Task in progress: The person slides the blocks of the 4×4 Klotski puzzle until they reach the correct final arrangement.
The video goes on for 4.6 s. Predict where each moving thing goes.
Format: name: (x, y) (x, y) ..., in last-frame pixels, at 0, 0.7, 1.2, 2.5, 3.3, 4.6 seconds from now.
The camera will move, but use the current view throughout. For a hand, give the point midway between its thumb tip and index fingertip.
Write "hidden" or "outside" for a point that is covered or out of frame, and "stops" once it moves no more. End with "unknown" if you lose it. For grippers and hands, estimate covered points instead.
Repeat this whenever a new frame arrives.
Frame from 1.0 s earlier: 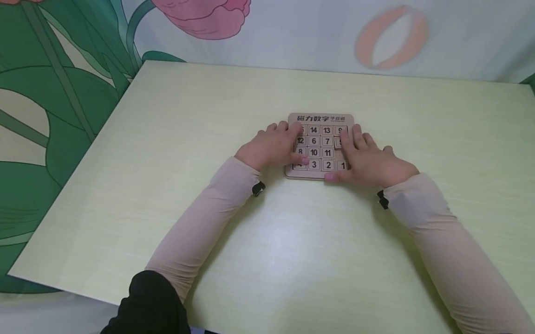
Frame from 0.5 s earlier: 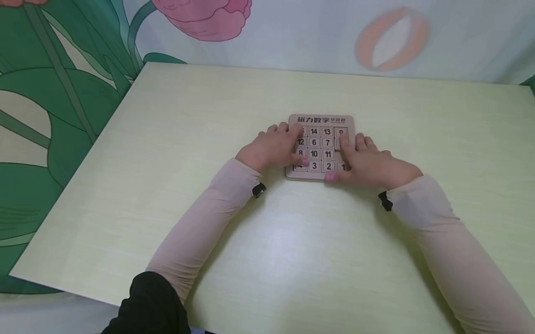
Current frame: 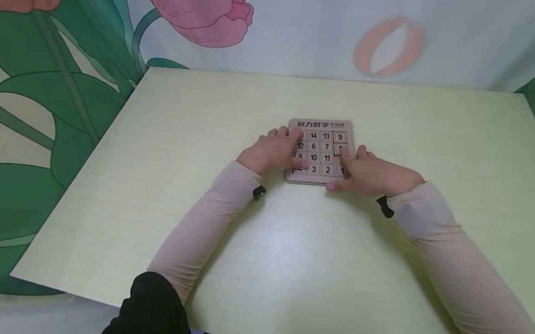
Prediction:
number 1 tile: (342, 171) (342, 170) (341, 171) (341, 159) stops
number 2 tile: (328, 170) (328, 170) (328, 170) (328, 170) (328, 170) (340, 170)
right hand: (327, 166) (326, 175) (324, 186) (331, 172) (330, 167) (333, 167)

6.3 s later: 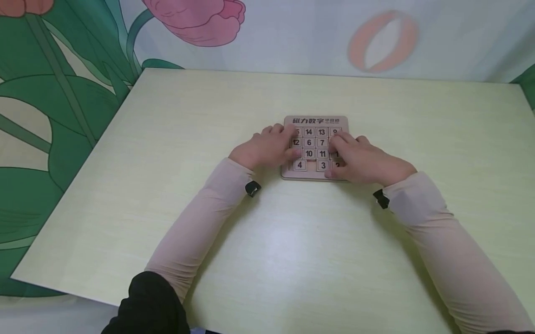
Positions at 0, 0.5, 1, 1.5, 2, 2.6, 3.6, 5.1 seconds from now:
number 8 tile: (296, 154) (296, 154) (296, 154) (296, 154) (295, 161) stops

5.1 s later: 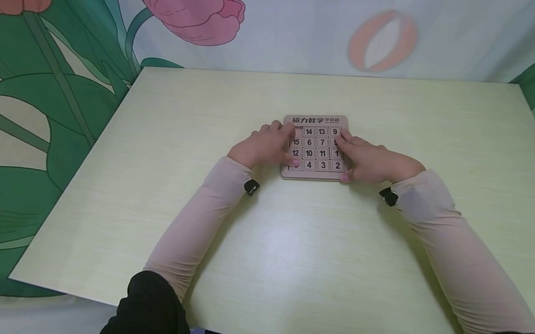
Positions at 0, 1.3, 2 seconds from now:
number 14 tile: (308, 131) (296, 131) (295, 131)

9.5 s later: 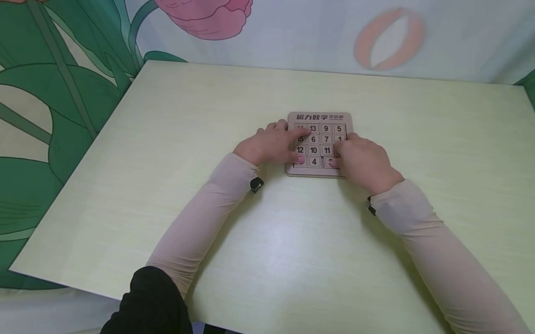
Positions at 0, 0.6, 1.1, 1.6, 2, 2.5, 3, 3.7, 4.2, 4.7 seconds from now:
number 4 tile: (314, 161) (314, 161) (318, 161) (328, 162) (328, 161) (328, 161) hidden hidden hidden hidden
number 8 tile: (300, 161) (300, 161) (302, 161) (305, 161) (314, 161) stops
number 12 tile: (300, 149) (300, 149) (300, 149) (300, 149) (300, 149) (300, 149) (301, 150) (300, 152) (300, 157) (300, 160)

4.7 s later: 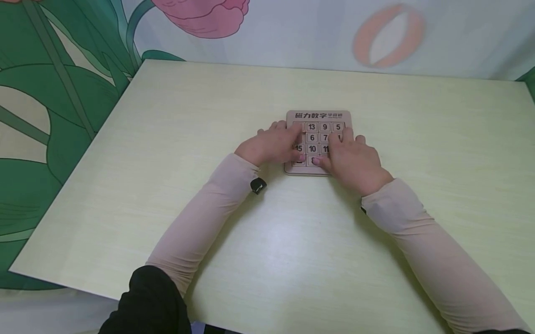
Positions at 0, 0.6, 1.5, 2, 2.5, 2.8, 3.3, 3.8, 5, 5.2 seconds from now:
number 13 tile: (312, 126) (312, 126) (312, 126) (312, 126) (312, 126) (310, 127) (298, 127) stops

